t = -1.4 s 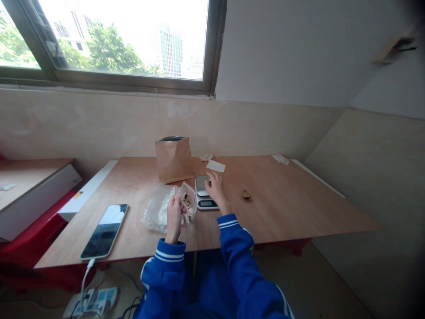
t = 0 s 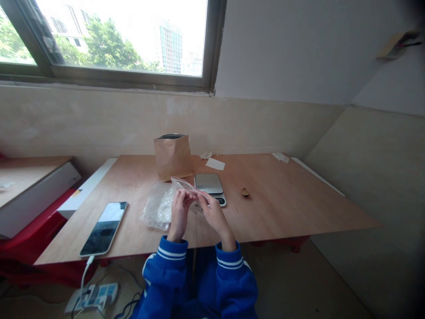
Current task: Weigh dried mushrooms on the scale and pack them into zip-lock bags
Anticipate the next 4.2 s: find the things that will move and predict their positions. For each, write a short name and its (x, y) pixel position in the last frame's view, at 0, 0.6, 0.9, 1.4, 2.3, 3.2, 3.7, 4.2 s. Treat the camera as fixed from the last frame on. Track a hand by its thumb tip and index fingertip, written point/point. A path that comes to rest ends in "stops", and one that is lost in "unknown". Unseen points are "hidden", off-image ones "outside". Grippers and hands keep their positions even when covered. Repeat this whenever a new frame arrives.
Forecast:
clear zip-lock bag of dried mushrooms: (191, 197) (199, 204) (201, 204) (204, 203) (199, 202) stops
right hand: (198, 195)/(192, 190) (216, 189)/(210, 192) (223, 189)/(213, 193) (227, 190)/(219, 192) (217, 190)/(214, 190) (215, 191)/(212, 192) (214, 191)/(211, 195) (210, 193)/(208, 193)

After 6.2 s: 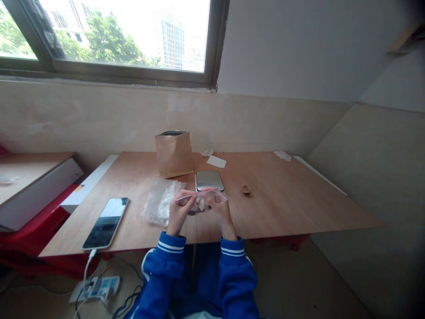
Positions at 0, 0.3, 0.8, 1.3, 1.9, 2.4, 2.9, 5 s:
clear zip-lock bag of dried mushrooms: (201, 202) (201, 202) (199, 201) (198, 202) (199, 201) (239, 174) stops
brown kraft paper pouch: (174, 154) (174, 154) (174, 154) (174, 154) (174, 154) (174, 154) (174, 155) (182, 173)
left hand: (196, 196)/(196, 196) (198, 196)/(198, 195) (197, 194)/(195, 194) (188, 191)/(191, 195) (178, 188)/(191, 196) (163, 180)/(163, 176) (170, 176)/(159, 167) (169, 180)/(170, 170)
right hand: (203, 194)/(203, 193) (201, 192)/(201, 194) (200, 191)/(200, 192) (206, 189)/(203, 193) (219, 182)/(211, 191) (253, 156)/(247, 164) (239, 190)/(234, 187) unknown

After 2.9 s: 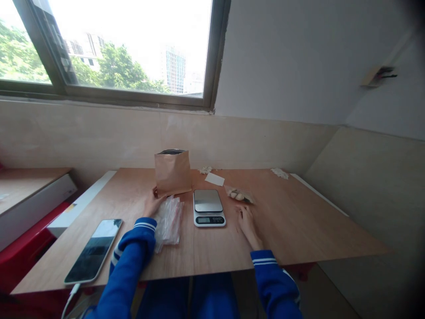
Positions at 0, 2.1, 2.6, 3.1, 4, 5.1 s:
brown kraft paper pouch: (173, 173) (180, 192) (180, 193) (180, 194) (180, 194) (177, 190)
left hand: (168, 194)/(157, 185) (166, 199)/(168, 188) stops

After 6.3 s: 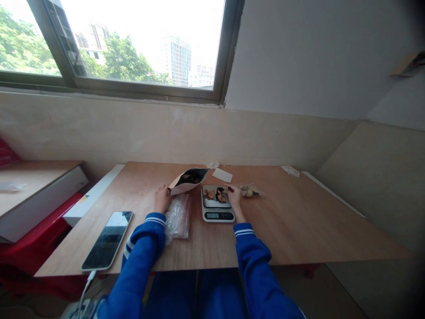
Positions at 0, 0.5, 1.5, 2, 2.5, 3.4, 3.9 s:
brown kraft paper pouch: (188, 181) (187, 181) (188, 182) (188, 188) (188, 188) (185, 170) (184, 168)
right hand: (225, 187)/(223, 186) (233, 197)/(225, 190) (202, 185)/(190, 186) unknown

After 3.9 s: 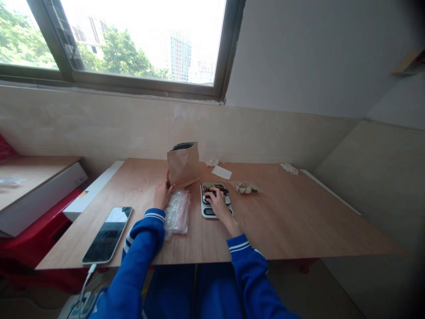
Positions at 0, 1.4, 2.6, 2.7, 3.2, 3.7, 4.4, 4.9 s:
flat dark dried mushroom piece: hidden (235, 198) (238, 190) (240, 193) (243, 203) (245, 202) (244, 198) (244, 198)
left hand: (174, 185)/(171, 186) (174, 187)/(166, 177) (174, 189)/(167, 178) (174, 189)/(167, 178) (158, 188)/(159, 183) (174, 185)/(155, 176) (172, 188)/(168, 185) (170, 188)/(167, 186)
right hand: (209, 198)/(204, 195) (232, 202)/(232, 199) (240, 191)/(240, 194) (242, 194)/(243, 197) (246, 201)/(246, 201) (244, 198)/(240, 196) (231, 187)/(224, 185) (208, 198)/(206, 196)

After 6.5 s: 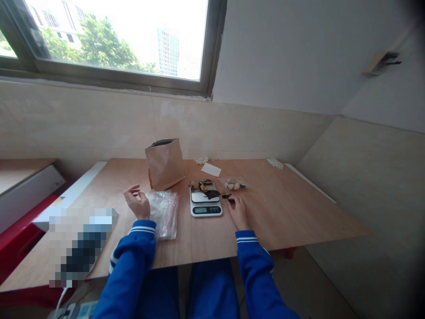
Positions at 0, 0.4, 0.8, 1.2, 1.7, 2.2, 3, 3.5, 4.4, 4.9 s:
clear zip-lock bag with red seal: hidden (156, 215) (157, 215) (162, 211) (164, 216) (179, 194) (189, 194) (180, 196) (183, 196) (177, 197)
handful of dried mushrooms: (205, 188) (205, 188) (205, 188) (205, 188) (205, 188) (205, 188) (205, 188) (198, 187) (201, 177) (179, 195)
narrow dark dried mushroom piece: (226, 196) (207, 192) (198, 194) (198, 194) (198, 194) (198, 194) hidden hidden hidden hidden
left hand: (142, 193)/(139, 186) (167, 208)/(167, 208) (173, 219)/(168, 223) (178, 212)/(174, 221) (153, 205)/(153, 217) (169, 193)/(167, 204) (182, 193)/(180, 204) (173, 193)/(173, 203) (174, 194)/(176, 204) (168, 194)/(168, 204)
right hand: (230, 201)/(228, 199) (208, 196)/(206, 195) (202, 199)/(199, 197) (183, 212)/(181, 212) (187, 208)/(187, 220) (214, 191)/(212, 187) (212, 180)/(217, 178) (194, 191)/(198, 178) (195, 175)/(194, 176) (195, 175)/(190, 174)

